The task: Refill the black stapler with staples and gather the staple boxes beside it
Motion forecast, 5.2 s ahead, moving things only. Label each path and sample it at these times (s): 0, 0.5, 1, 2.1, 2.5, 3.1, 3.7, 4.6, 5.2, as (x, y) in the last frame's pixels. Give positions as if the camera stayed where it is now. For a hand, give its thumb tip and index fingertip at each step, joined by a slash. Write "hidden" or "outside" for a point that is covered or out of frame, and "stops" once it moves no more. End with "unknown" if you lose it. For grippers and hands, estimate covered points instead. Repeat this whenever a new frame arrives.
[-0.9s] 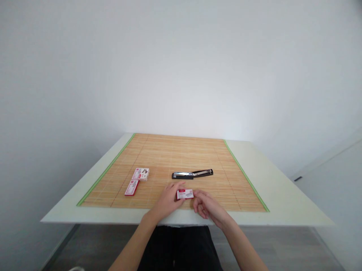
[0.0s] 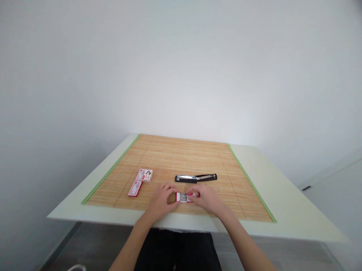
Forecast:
black stapler: (196, 178) (196, 178) (196, 178) (196, 178) (195, 184) (193, 187) (197, 187) stops
strip of metal staples: (183, 197) (183, 197) (188, 195) (189, 195) (187, 184) (185, 186) (185, 185) hidden hidden
left hand: (179, 202)/(180, 194) (179, 202)/(180, 194) (179, 202)/(180, 194) (178, 184)/(176, 174) (183, 189)/(182, 183) (184, 192)/(183, 185) (183, 191)/(182, 185) (182, 190)/(182, 182) (177, 189)/(180, 181)
right hand: (190, 197)/(189, 194) (190, 193)/(190, 195) (192, 197)/(189, 195) (186, 200)/(185, 195) (189, 184)/(187, 184) (187, 188)/(185, 184) (192, 191)/(191, 188) (210, 198)/(209, 203) (209, 198)/(209, 203)

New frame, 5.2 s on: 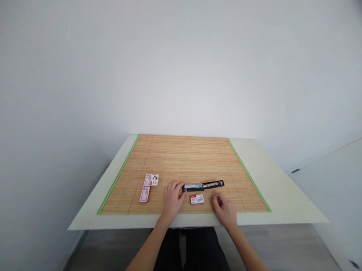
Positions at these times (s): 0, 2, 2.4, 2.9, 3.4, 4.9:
black stapler: (202, 187) (205, 187) (199, 186) (194, 186) (205, 187) (201, 190)
left hand: (184, 192)/(186, 184) (186, 192)/(187, 185) (186, 192)/(187, 185) (185, 191)/(186, 184) (200, 209)/(203, 194) (151, 185)/(143, 176)
right hand: (214, 197)/(214, 200) (221, 191)/(219, 185) (209, 182)/(206, 175) (197, 189)/(193, 182) (207, 193)/(206, 189) (205, 203)/(205, 188)

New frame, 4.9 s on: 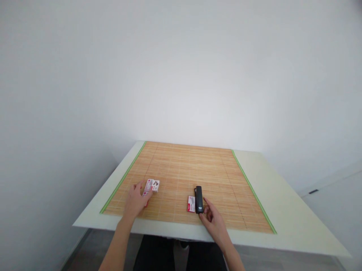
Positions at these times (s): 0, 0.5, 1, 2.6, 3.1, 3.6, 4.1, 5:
red and white staple box: (148, 186) (158, 179) (192, 203) (192, 203) (192, 203) hidden hidden hidden
red and white staple box: (144, 198) (144, 198) (144, 198) (144, 198) (157, 197) (193, 202) stops
small white staple box with black picture: (156, 185) (156, 185) (156, 185) (156, 185) (156, 185) (156, 185) (160, 183) (192, 189)
left hand: (151, 190)/(145, 181) (164, 187)/(161, 176) (194, 214)/(192, 201) (189, 257)/(195, 261) (160, 202)/(159, 188) (196, 211)/(197, 197) (160, 178)/(158, 180) (186, 190)/(187, 188)

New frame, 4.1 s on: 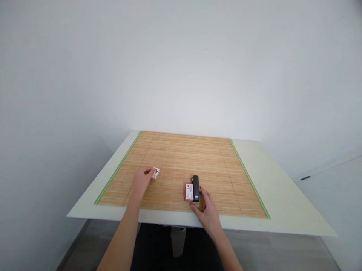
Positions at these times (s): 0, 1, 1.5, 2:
black stapler: (196, 188) (196, 188) (201, 187) (232, 186)
red and white staple box: (189, 192) (189, 192) (195, 191) (227, 188)
small white staple box with black picture: (156, 173) (188, 178) (194, 178) (223, 177)
left hand: (155, 168)/(154, 170) (183, 180)/(184, 178) (196, 188)/(192, 180) (234, 195)/(224, 176)
right hand: (195, 204)/(200, 187) (192, 201)/(199, 185) (199, 201)/(204, 185) (232, 200)/(234, 188)

